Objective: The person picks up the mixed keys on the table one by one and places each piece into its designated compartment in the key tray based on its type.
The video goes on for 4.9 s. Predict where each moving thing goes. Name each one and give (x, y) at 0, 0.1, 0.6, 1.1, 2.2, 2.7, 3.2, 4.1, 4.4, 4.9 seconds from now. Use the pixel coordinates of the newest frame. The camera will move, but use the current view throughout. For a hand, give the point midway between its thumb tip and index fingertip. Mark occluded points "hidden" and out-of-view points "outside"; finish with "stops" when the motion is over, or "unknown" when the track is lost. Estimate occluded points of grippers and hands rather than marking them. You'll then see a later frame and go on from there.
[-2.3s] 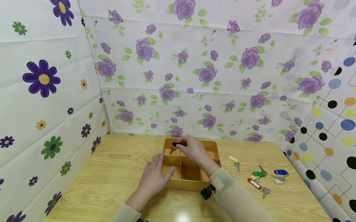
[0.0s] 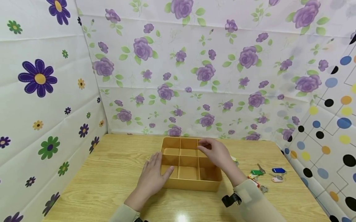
right hand: (195, 144) (197, 145) (208, 145) (218, 145) (230, 149) (231, 153) (231, 156) (232, 159) stops

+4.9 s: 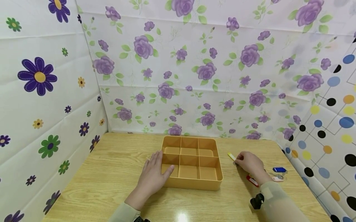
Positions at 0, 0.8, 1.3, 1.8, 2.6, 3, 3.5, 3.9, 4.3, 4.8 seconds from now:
key with yellow tag: (233, 158) (233, 159) (233, 159) (234, 156) (231, 148) (228, 146) (222, 146) (216, 145) (209, 144) (202, 145)
right hand: (233, 161) (233, 160) (234, 155) (233, 150) (229, 144) (227, 142) (221, 141) (216, 140) (208, 140) (201, 141)

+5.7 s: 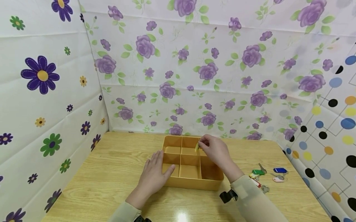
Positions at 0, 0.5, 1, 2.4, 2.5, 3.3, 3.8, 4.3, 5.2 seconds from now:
key with yellow tag: (197, 147) (188, 152) stops
right hand: (196, 142) (197, 142) (203, 143) (228, 151) (230, 151) (244, 159) (250, 165) (251, 172) (249, 172)

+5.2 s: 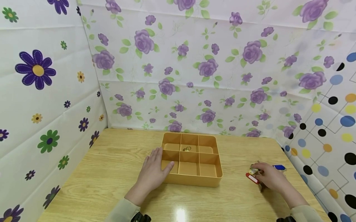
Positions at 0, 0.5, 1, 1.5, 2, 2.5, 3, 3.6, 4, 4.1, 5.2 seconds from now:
key with yellow tag: (253, 171) (251, 171) (248, 169) (245, 165) (240, 159) (237, 154) (231, 150) (224, 146) (218, 143) (218, 143) (205, 141)
right hand: (248, 169) (248, 170) (246, 168) (245, 164) (241, 158) (237, 154) (232, 149) (226, 145) (221, 143) (220, 143) (208, 141)

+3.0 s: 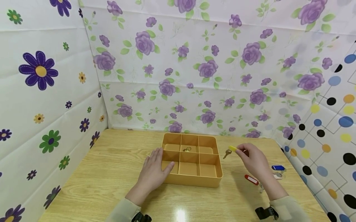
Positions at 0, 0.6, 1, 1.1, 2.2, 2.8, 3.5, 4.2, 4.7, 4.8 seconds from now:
key with yellow tag: (231, 150) (224, 146) (218, 144) (218, 143) (206, 141) (202, 142) (198, 143) (194, 144) (187, 150) (187, 150)
right hand: (232, 149) (226, 145) (221, 143) (220, 143) (208, 141) (204, 141) (200, 142) (196, 142) stops

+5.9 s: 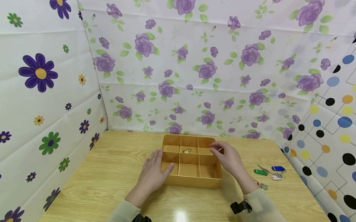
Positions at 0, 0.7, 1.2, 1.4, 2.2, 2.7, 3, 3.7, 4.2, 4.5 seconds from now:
right hand: (208, 147) (219, 150) (228, 153) (231, 154) (244, 163) (249, 169) (252, 173) (255, 181) stops

